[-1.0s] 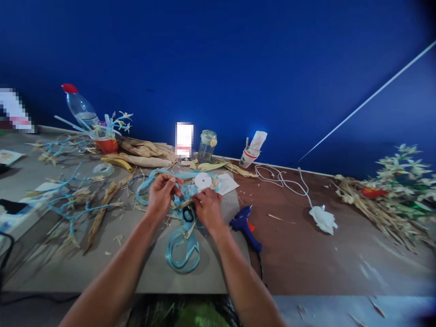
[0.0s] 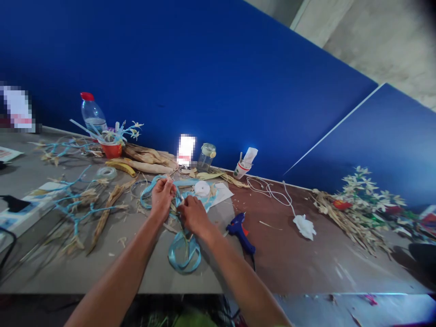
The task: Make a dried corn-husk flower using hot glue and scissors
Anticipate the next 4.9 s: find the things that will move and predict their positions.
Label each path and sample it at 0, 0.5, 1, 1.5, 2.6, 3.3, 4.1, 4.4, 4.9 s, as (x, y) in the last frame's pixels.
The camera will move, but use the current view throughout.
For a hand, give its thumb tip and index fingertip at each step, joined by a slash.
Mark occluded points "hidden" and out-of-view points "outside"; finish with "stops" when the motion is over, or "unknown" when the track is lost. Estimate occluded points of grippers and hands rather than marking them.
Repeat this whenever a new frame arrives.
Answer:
black-handled scissors: (182, 208) (183, 208) (184, 210) (200, 209) (194, 203) (193, 204) (195, 206) (193, 206) (191, 205)
small pale corn-husk petal pieces: (171, 180) (166, 179) (181, 187) (181, 187) (189, 189) stops
left hand: (174, 179)/(172, 185) (167, 177)/(167, 181) (186, 188)/(184, 193) (186, 189)/(184, 195) (193, 190)/(189, 195) (195, 191)/(190, 197) (193, 190)/(190, 195) (193, 190)/(190, 197) (193, 190)/(189, 199)
right hand: (183, 214)/(179, 210) (182, 191)/(182, 183) (190, 216)/(192, 209) (208, 217)/(206, 211) (192, 211)/(191, 199) (195, 210)/(192, 202) (195, 208)/(194, 201) (192, 211)/(192, 202) (193, 212)/(191, 204)

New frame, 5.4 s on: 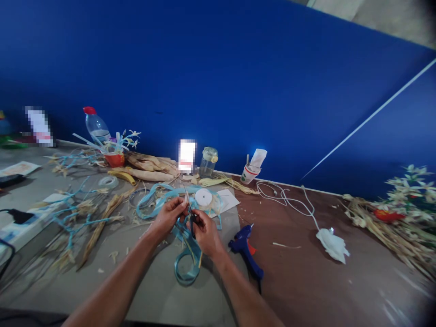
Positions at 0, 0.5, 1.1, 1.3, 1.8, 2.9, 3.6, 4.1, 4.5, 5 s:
black-handled scissors: (191, 215) (192, 217) (210, 206) (209, 206) (211, 206) (192, 218) (188, 220) (188, 222) (188, 222) (193, 219)
small pale corn-husk petal pieces: (186, 200) (186, 200) (196, 215) (195, 214) (196, 214) (173, 198) (177, 199) (177, 199) (176, 198) (174, 195)
left hand: (187, 203)/(186, 209) (187, 201)/(186, 206) (197, 215)/(192, 221) (195, 212)/(191, 217) (194, 210)/(190, 213) (173, 193)/(173, 194) stops
right hand: (188, 223)/(188, 212) (191, 222)/(189, 213) (200, 214)/(206, 201) (199, 214)/(206, 202) (202, 213)/(208, 203) (188, 230)/(187, 219) (185, 231)/(184, 222) (184, 231)/(183, 222) (186, 230)/(183, 221) (189, 225)/(188, 220)

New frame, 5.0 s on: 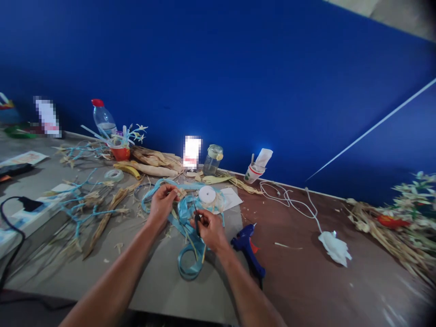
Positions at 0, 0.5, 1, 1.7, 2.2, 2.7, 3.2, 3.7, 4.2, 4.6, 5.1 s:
black-handled scissors: (196, 215) (192, 216) (212, 201) (212, 204) (197, 212) (196, 213) (197, 214) (196, 213) (196, 213) (199, 214) (195, 216)
small pale corn-husk petal pieces: (178, 191) (184, 194) (198, 203) (202, 206) (192, 198) (192, 197) (192, 195) (192, 197) (192, 197) (188, 192) (188, 192)
left hand: (179, 189)/(178, 190) (184, 194)/(180, 194) (193, 201)/(189, 202) (204, 210)/(198, 214) (196, 201)/(192, 207) (196, 202)/(192, 208) (196, 201)/(192, 207) (196, 202)/(191, 207) (195, 201)/(192, 202) (192, 199)/(188, 201) (192, 197)/(189, 201)
right hand: (192, 221)/(192, 215) (189, 226)/(193, 212) (203, 209)/(208, 195) (205, 209)/(209, 199) (193, 221)/(191, 216) (193, 221)/(189, 216) (192, 221)/(190, 213) (192, 221)/(190, 214) (196, 221)/(191, 212) (195, 218)/(194, 211) (193, 224)/(200, 211)

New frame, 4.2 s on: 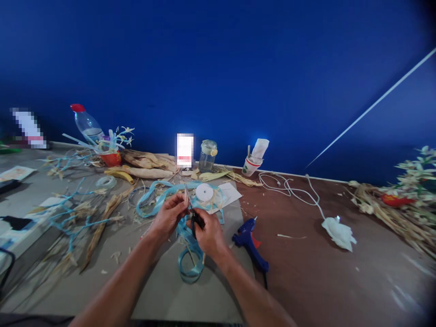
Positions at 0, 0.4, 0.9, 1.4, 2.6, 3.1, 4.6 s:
black-handled scissors: (193, 214) (196, 215) (193, 217) (185, 223) (193, 220) stops
small pale corn-husk petal pieces: (186, 198) (182, 194) (182, 194) (184, 192) (198, 207) (188, 196) (191, 195)
left hand: (189, 202)/(187, 203) (187, 200)/(183, 203) (186, 199)/(185, 203) (187, 199)/(183, 200) (200, 213)/(195, 214) (187, 203)/(187, 201) (187, 199)/(188, 199)
right hand: (193, 223)/(188, 214) (192, 219)/(191, 212) (192, 225)/(198, 211) (188, 224)/(191, 221) (201, 205)/(199, 208) (218, 200)/(216, 203) (222, 199)/(220, 202)

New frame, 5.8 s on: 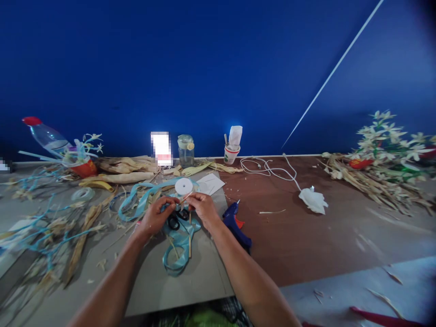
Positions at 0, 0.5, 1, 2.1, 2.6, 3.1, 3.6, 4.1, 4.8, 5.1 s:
left hand: (175, 204)/(177, 205) (176, 206)/(178, 207) (176, 204)/(177, 196) (174, 204)/(174, 203) (179, 209)/(177, 209) (182, 210)/(180, 210) (182, 211)/(179, 212) (181, 214)/(181, 210) (179, 216)/(179, 214) (177, 215)/(177, 216)
right hand: (186, 198)/(183, 199) (183, 202)/(179, 204) (196, 191)/(192, 192) (190, 196)/(190, 198) (188, 198)/(186, 200) (187, 199)/(186, 202) (187, 201)/(185, 205) (187, 203)/(185, 207) (183, 205)/(183, 209) (180, 206)/(180, 209)

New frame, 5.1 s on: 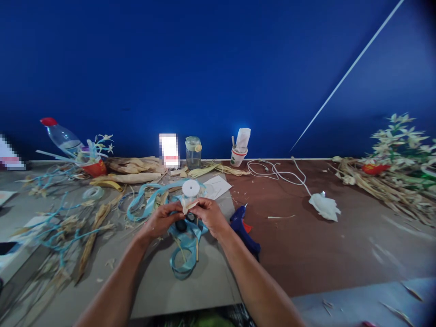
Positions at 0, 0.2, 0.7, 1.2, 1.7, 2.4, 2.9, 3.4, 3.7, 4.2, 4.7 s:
left hand: (186, 216)/(186, 218) (186, 214)/(187, 216) (185, 214)/(189, 215) (184, 210)/(188, 212) (185, 211)/(185, 205) (186, 210)/(187, 207) (191, 211)/(192, 211) (190, 210)/(190, 211) (188, 210)/(188, 212) (189, 209)/(188, 210) (187, 209)/(185, 209)
right hand: (189, 208)/(189, 211) (189, 209)/(188, 209) (188, 209)/(187, 210) (190, 204)/(189, 206) (196, 202)/(195, 206) (196, 204)/(196, 209) (195, 203)/(194, 206) (194, 204)/(194, 207) (191, 203)/(191, 206) (191, 205)/(190, 209) (193, 202)/(192, 204)

